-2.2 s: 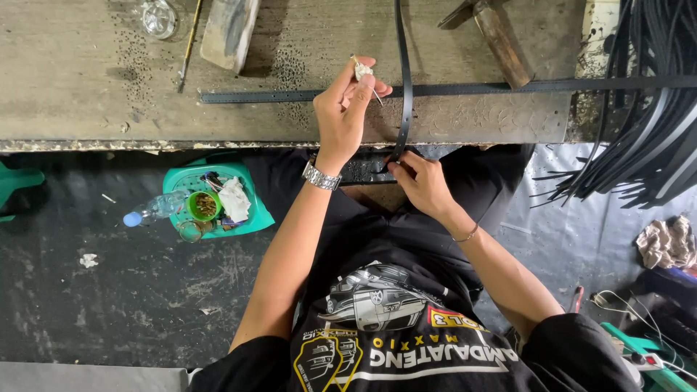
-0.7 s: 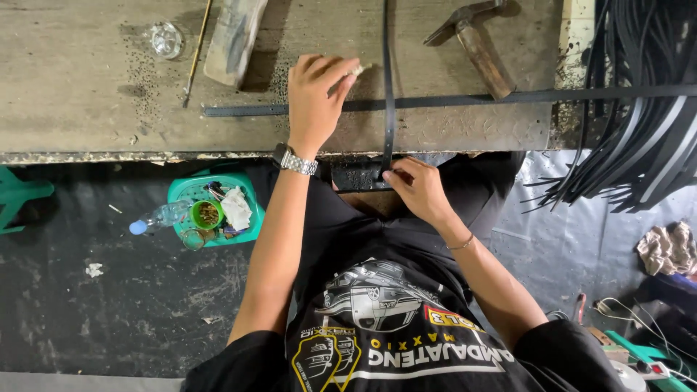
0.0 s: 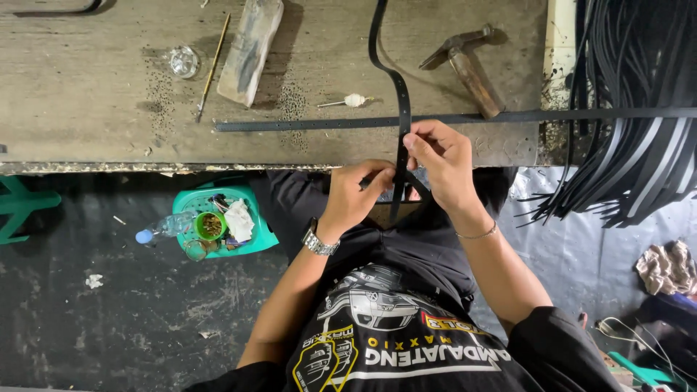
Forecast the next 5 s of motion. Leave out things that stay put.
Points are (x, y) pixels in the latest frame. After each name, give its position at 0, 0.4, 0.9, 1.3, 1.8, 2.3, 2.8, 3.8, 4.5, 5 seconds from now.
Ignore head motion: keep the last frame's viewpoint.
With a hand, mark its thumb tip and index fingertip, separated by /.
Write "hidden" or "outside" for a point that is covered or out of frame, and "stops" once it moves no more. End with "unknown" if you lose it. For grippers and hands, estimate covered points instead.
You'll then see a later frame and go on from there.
black leather strap with punched holes: (401, 89) (403, 79) (403, 69) (402, 72) (410, 75) (403, 77) (405, 78) (391, 88) (384, 89) (385, 93)
left hand: (397, 169)/(399, 170) (402, 140)/(401, 129) (406, 138)/(403, 135) (396, 147)/(402, 137) (398, 142)/(406, 148) (398, 156)/(405, 152) (403, 147)/(408, 145) (380, 155)/(378, 142) (382, 163)/(377, 163) (378, 171)/(374, 166)
right hand: (408, 136)/(404, 139) (400, 146)/(403, 150) (408, 149)/(410, 147) (414, 148)/(410, 150) (412, 150)/(408, 162) (413, 149)/(413, 156) (415, 151)/(411, 160) (400, 143)/(389, 132) (401, 141)/(384, 128) (392, 152)/(383, 124)

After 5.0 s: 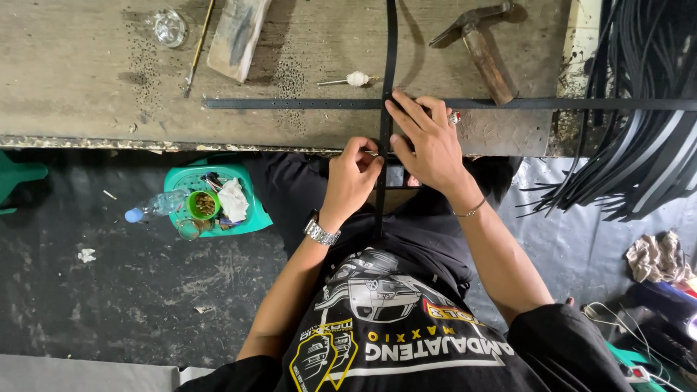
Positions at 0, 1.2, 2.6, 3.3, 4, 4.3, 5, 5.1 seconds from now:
metal hole punch with white wrapped grip: (354, 79) (358, 75) (382, 107) (390, 117) (390, 118) (388, 115) (334, 63) (343, 64)
wooden-handled hammer: (482, 53) (482, 53) (482, 53) (482, 57) (464, 88) (477, 71) (502, 41) (502, 41)
left hand: (379, 156)/(375, 150) (360, 79)/(356, 72) (383, 113)/(389, 100) (388, 125)/(394, 111) (392, 128)/(397, 117) (391, 125)/(395, 111) (343, 71)/(344, 55) (344, 73)/(346, 53)
right hand: (395, 136)/(387, 105) (373, 148)/(390, 98) (376, 144)/(387, 98) (480, 76)/(496, 83) (458, 121)/(474, 124) (497, 70)/(513, 33) (380, 132)/(395, 95) (382, 132)/(395, 95)

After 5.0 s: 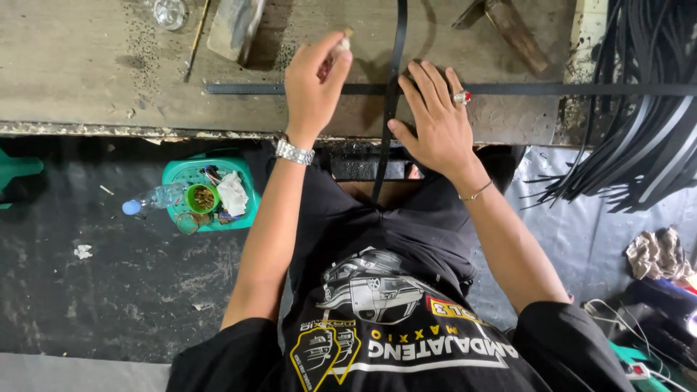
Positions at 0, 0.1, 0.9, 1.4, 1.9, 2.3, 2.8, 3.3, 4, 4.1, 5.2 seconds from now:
metal hole punch with white wrapped grip: (341, 47) (350, 49) (354, 54) stops
black leather strap with punched holes: (397, 52) (397, 52) (393, 36) outside outside outside outside outside outside outside outside
left hand: (350, 52)/(351, 38) (351, 57)/(354, 36) (388, 67)/(385, 60) (401, 66)/(401, 59) outside outside (434, 33)/(438, 17) (409, 61)/(416, 43) (417, 71)/(410, 53) (421, 56)/(419, 46) (414, 77)/(414, 81)
right hand: (387, 118)/(402, 80) (390, 118)/(403, 79) (390, 120)/(397, 78) (400, 116)/(406, 76) (442, 87)/(417, 62) (447, 76)/(420, 48) (430, 67)/(410, 56) (427, 82)/(415, 102) (437, 69)/(433, 80) (427, 76)/(425, 88) (432, 59)/(425, 66)

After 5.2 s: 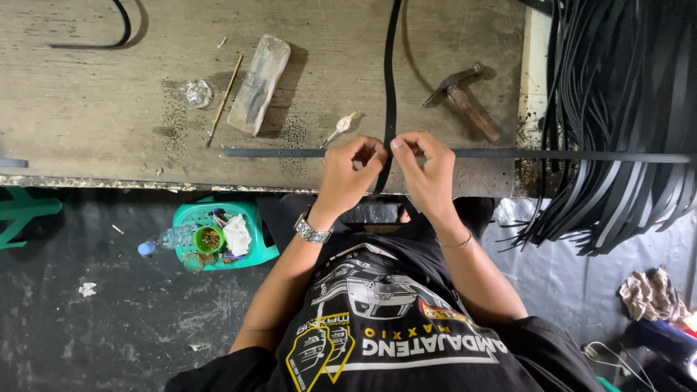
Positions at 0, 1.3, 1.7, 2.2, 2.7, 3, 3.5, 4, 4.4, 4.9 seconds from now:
black leather strap with punched holes: (390, 87) (383, 103) (380, 109) (381, 114) (386, 117) (384, 120) (382, 123) (378, 123) (377, 124) (379, 129)
left hand: (385, 153)/(385, 155) (378, 166)/(377, 159) (375, 174)/(376, 164) (373, 177)/(373, 171) (379, 181)/(376, 177) (374, 183)/(373, 179) (354, 189)/(358, 180) (368, 187)/(365, 189) (346, 181)/(350, 180) (358, 213)/(354, 211)
right hand: (397, 141)/(393, 144) (387, 161)/(386, 155) (386, 170)/(385, 161) (387, 185)/(385, 173) (389, 170)/(385, 157) (382, 173)/(387, 156) (391, 169)/(386, 156) (394, 169)/(378, 158) (390, 170)/(376, 157) (376, 166)/(371, 159)

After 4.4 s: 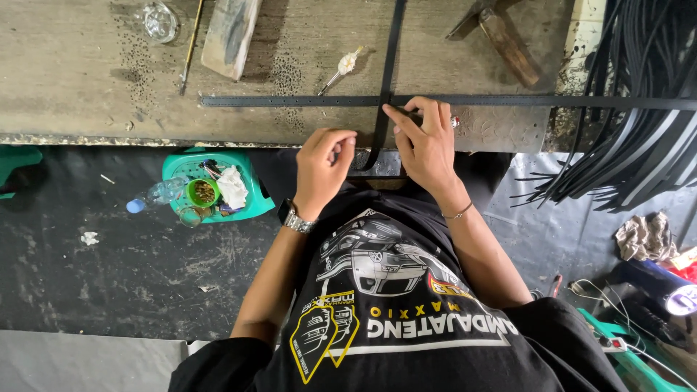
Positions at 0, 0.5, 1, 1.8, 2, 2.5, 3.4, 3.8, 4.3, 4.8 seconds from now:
black leather strap with punched holes: (388, 65) (389, 71) (404, 104) (367, 106) (365, 106) (361, 105) (366, 105) (362, 105) (362, 103) (368, 102)
left hand: (350, 138)/(354, 137) (363, 173)/(359, 170) (343, 152)/(339, 143) (267, 103)/(265, 92) (263, 106)/(257, 94) (264, 105)/(259, 96) (261, 102)/(265, 98) (257, 101)/(261, 97) (252, 102)/(258, 98) (250, 100)/(256, 96)
right hand: (402, 124)/(386, 108) (385, 118)/(378, 109) (400, 112)/(399, 87) (381, 111)/(374, 100) (380, 109)/(374, 98) (376, 106)/(375, 98) (383, 105)/(381, 97) (379, 105)/(377, 97) (379, 104)/(377, 95) (382, 102)/(383, 95)

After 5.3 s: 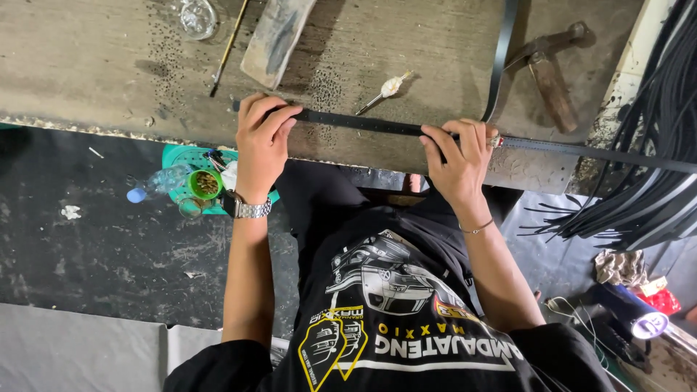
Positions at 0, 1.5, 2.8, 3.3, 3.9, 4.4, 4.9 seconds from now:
black leather strap with punched holes: (414, 130) (430, 129) (434, 158) (432, 152) (425, 156) (424, 150) (425, 151)
left hand: (290, 111)/(299, 107) (293, 106)/(302, 103) (292, 130)/(302, 131) (369, 168)/(374, 152) (341, 159)/(343, 135) (348, 166)/(351, 141) (346, 164)/(349, 138)
right hand: (422, 132)/(425, 126) (447, 136)/(440, 138) (450, 161)/(446, 154) (446, 158)/(445, 151) (439, 158)/(438, 153) (440, 153)/(439, 148) (435, 158)/(436, 154)

